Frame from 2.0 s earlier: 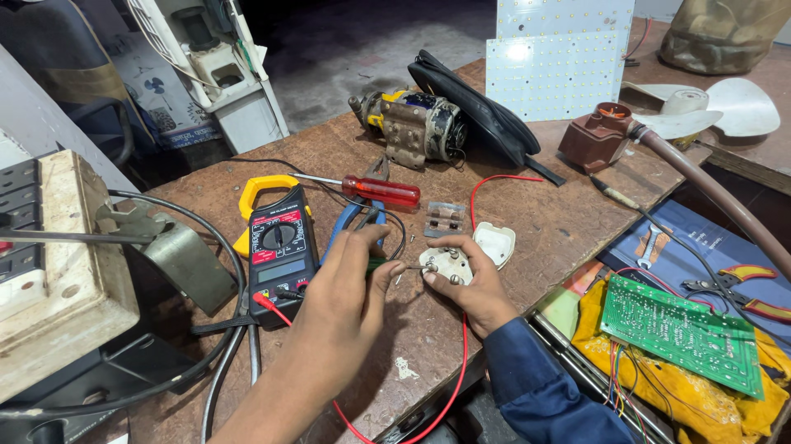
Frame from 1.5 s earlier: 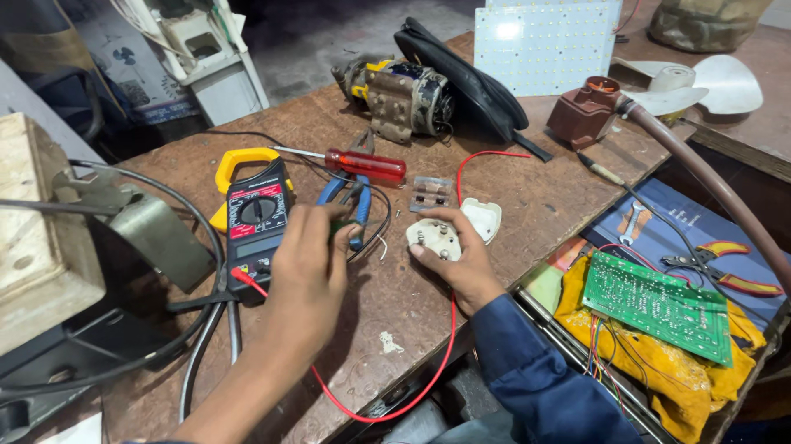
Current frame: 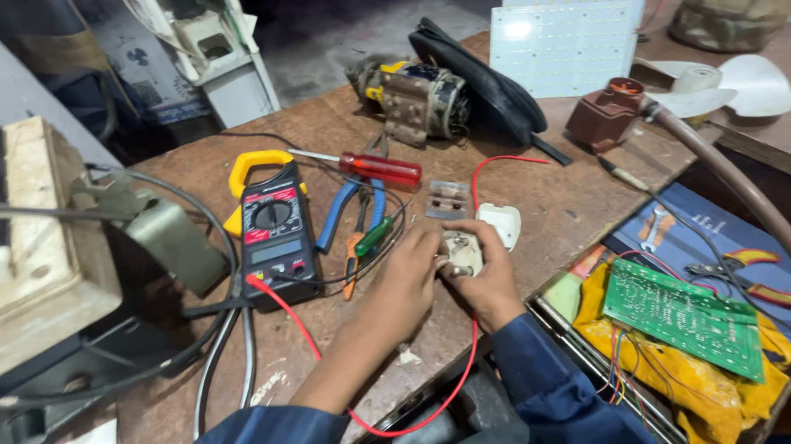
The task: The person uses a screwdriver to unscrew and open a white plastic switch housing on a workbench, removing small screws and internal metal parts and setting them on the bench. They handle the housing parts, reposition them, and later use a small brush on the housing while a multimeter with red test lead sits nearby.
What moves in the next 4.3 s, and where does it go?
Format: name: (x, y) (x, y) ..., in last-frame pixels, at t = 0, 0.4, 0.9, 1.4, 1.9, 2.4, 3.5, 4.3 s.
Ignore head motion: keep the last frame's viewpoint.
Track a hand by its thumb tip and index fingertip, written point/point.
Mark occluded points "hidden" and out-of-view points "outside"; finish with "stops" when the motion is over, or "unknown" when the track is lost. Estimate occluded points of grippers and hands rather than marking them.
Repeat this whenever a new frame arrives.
white three-pin plug base: (461, 253) (461, 255) (442, 250) (443, 248) (453, 253) stops
left hand: (434, 259)/(439, 241) (423, 280)/(433, 256) (427, 255)/(419, 256) (416, 274)/(426, 248) (425, 270)/(424, 257) (416, 278)/(424, 256) (422, 272)/(423, 252) (417, 279)/(430, 251)
right hand: (440, 267)/(448, 225) (446, 273)/(449, 230) (426, 264)/(446, 215) (427, 272)/(451, 222) (434, 269)/(462, 235) stops

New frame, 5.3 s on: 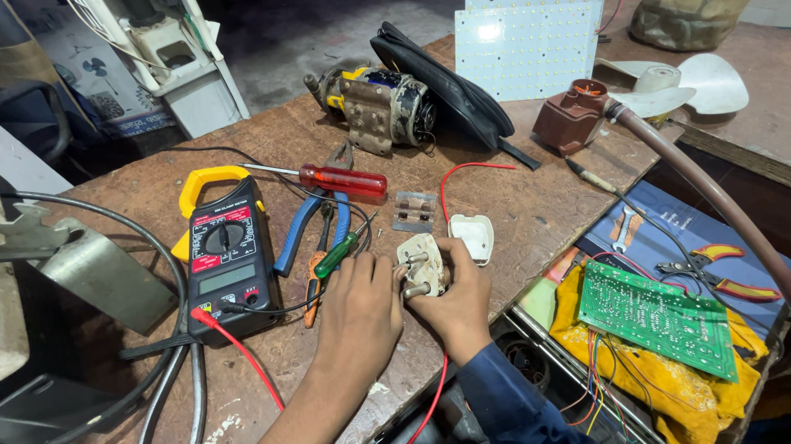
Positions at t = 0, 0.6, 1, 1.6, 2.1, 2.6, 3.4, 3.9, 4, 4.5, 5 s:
left hand: (395, 282)/(391, 274) (387, 290)/(388, 274) (388, 299)/(392, 279) (387, 296)/(388, 279) (387, 293)/(387, 277) (378, 298)/(382, 277) (389, 285)/(398, 234) (420, 305)/(399, 236) (420, 304)/(397, 235) (424, 300)/(391, 236) (424, 296)/(385, 230)
right hand: (408, 283)/(431, 246) (407, 285)/(428, 248) (404, 282)/(425, 247) (404, 286)/(426, 251) (402, 283)/(424, 249) (409, 286)/(428, 246) (405, 282)/(427, 240) (404, 280)/(423, 234) (402, 286)/(420, 233) (451, 243)/(427, 238) (448, 239)/(421, 237)

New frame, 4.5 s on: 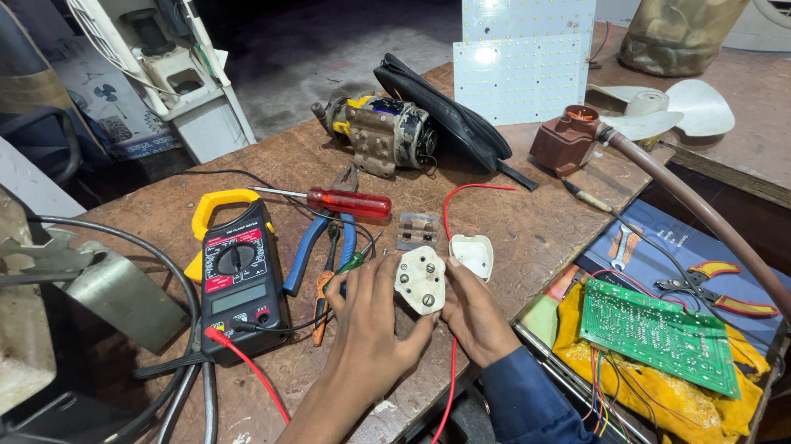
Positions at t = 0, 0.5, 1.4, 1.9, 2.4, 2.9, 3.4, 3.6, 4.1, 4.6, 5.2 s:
white three-pin plug base: (420, 280) (416, 276) (406, 269) (409, 269) (426, 279) (416, 286) (405, 315) stops
green-handled screwdriver: (353, 263) (353, 263) (353, 263) (353, 263) (346, 263) (341, 263) (338, 248) (357, 262) (351, 261) (347, 263) (360, 275)
left hand: (429, 318)/(396, 255) (428, 315)/(390, 250) (423, 307)/(377, 251) (423, 308)/(381, 252) (419, 303)/(388, 258) (333, 280)/(326, 265) (309, 268)/(319, 238) (324, 271)/(342, 240) (317, 266)/(337, 226) (315, 266)/(340, 226) (331, 276)/(353, 244)
right hand: (454, 262)/(430, 257) (450, 258)/(424, 256) (426, 277)/(426, 247) (427, 278)/(425, 245) (436, 282)/(432, 260) (425, 287)/(427, 251) (403, 306)/(399, 292) (401, 304)/(397, 290) (403, 307)/(400, 286) (402, 311)/(392, 288) (399, 310)/(391, 293)

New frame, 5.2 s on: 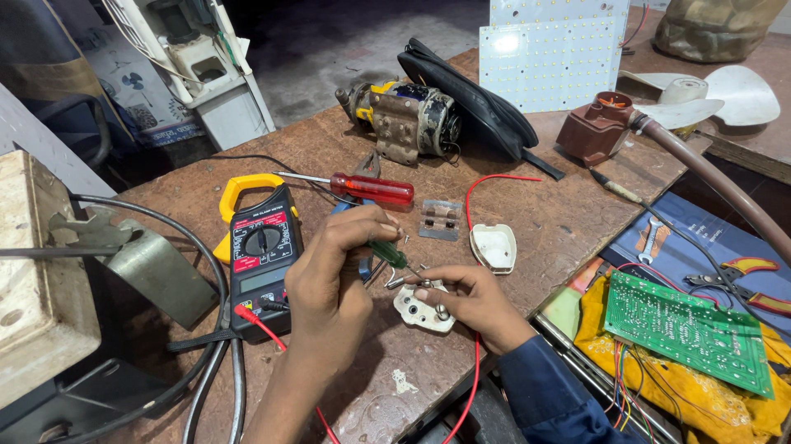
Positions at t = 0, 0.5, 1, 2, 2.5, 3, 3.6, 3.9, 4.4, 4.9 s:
green-handled screwdriver: (392, 255) (396, 260) (397, 264) (397, 268) (398, 270) (400, 271) (398, 253) (388, 250) (385, 247) (380, 244)
left hand: (355, 260)/(379, 229) (357, 268)/(385, 232) (364, 271)/(386, 234) (361, 279)/(381, 246) (361, 277)/(377, 252) (366, 274)/(383, 256) (404, 260)/(397, 224) (403, 249)/(382, 224) (401, 243)/(378, 225) (381, 232)/(360, 217)

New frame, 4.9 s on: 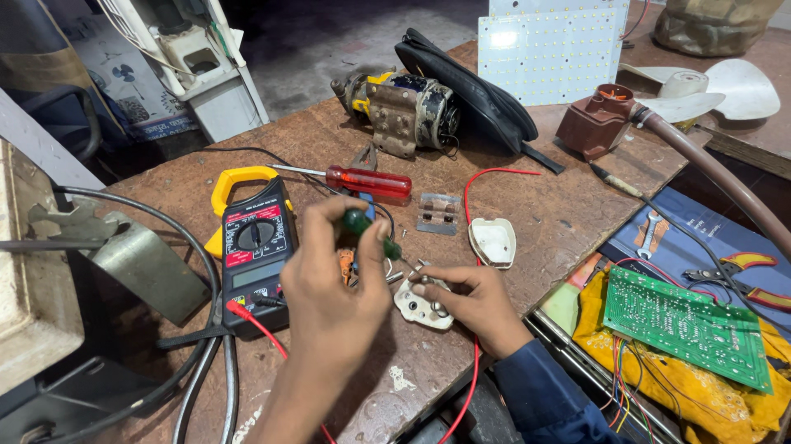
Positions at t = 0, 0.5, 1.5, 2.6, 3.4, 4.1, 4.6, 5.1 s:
white three-pin plug base: (424, 302) (435, 284) (443, 277) stops
green-handled screwdriver: (377, 238) (416, 262) (384, 259) (403, 266) (406, 261) (404, 268) (385, 259) (400, 253)
left hand: (378, 226)/(356, 210) (410, 276)/(399, 257) (409, 255)/(380, 261) (410, 284)/(403, 264) (395, 290)/(402, 257) (425, 273)/(403, 263) (408, 256)/(386, 248) (399, 276)/(395, 236)
right hand: (421, 294)/(416, 277) (439, 279)/(433, 262) stops

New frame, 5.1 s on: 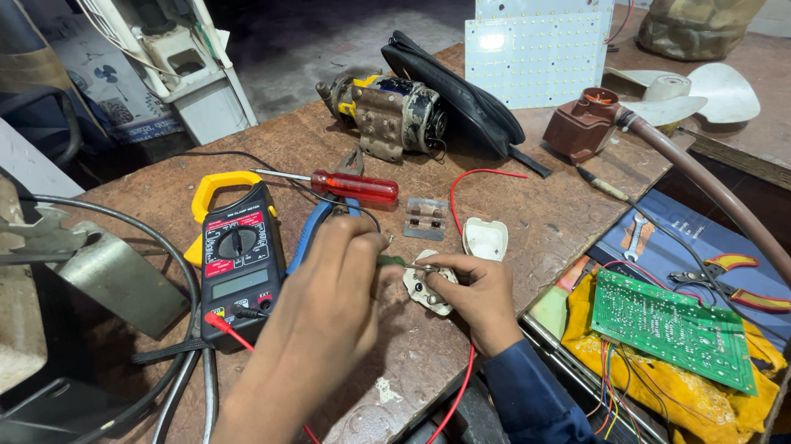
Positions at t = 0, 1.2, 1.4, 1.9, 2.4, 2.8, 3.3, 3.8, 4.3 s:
green-handled screwdriver: (387, 260) (360, 278) (358, 280) (360, 278) (414, 266) (414, 270) (407, 268) hidden hidden
left hand: (386, 284)/(381, 243) (350, 302)/(371, 281) (347, 307)/(369, 278) (359, 305)/(362, 290) (385, 279)/(393, 265) (388, 283)/(386, 276) (388, 266)/(384, 243) (382, 289)/(392, 267) (361, 312)/(376, 275)
right hand: (429, 279)/(424, 262) (429, 281)/(424, 264) (429, 280)/(424, 262) (431, 278)/(427, 260) (431, 275)/(429, 259) (430, 273)/(428, 257) (426, 274)/(424, 258) (420, 276)/(418, 258) (413, 283)/(407, 270)

